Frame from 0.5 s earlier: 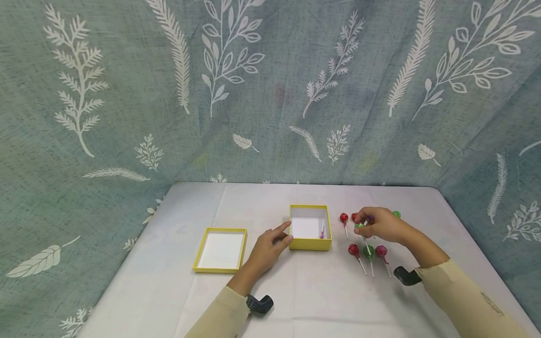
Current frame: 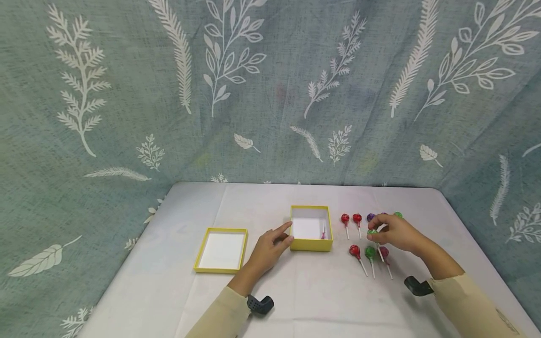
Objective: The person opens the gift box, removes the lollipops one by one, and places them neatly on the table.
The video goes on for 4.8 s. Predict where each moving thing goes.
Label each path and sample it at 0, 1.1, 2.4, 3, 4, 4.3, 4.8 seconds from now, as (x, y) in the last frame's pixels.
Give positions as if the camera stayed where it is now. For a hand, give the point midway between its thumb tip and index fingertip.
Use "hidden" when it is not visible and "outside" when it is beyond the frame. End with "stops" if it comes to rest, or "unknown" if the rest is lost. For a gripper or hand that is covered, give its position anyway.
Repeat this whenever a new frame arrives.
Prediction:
green lollipop: (374, 235) (396, 248) (398, 252) stops
right hand: (356, 232) (379, 243) (381, 248) (380, 249) (370, 222) (350, 215) (318, 217)

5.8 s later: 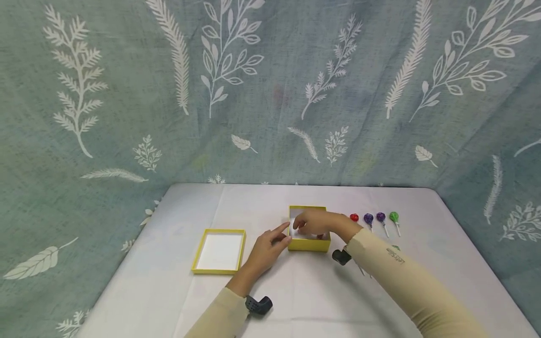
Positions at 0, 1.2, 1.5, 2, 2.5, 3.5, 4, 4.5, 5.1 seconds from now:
pink lollipop: hidden hidden hidden (294, 236) (297, 235) (301, 227) (305, 222) (312, 219) (328, 220)
right hand: (286, 230) (282, 233) (281, 236) (284, 236) (286, 234) (291, 229) (292, 224) (298, 220) (315, 219)

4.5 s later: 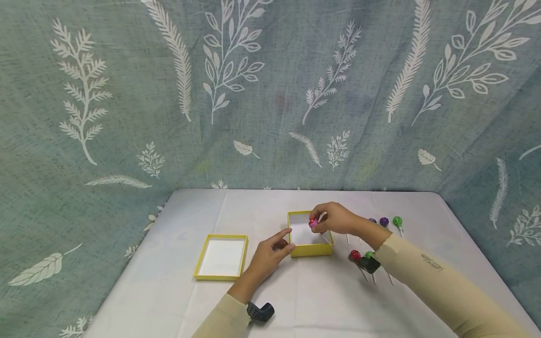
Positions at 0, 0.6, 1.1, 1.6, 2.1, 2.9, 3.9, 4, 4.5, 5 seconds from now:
pink lollipop: (314, 224) (330, 225) (351, 223) (364, 225) (376, 233) (399, 244) (412, 253) (412, 253) (414, 258) (415, 257)
right hand: (300, 225) (317, 224) (336, 221) (350, 222) (362, 229) (383, 240) (397, 250) (398, 251) (399, 255) (399, 255)

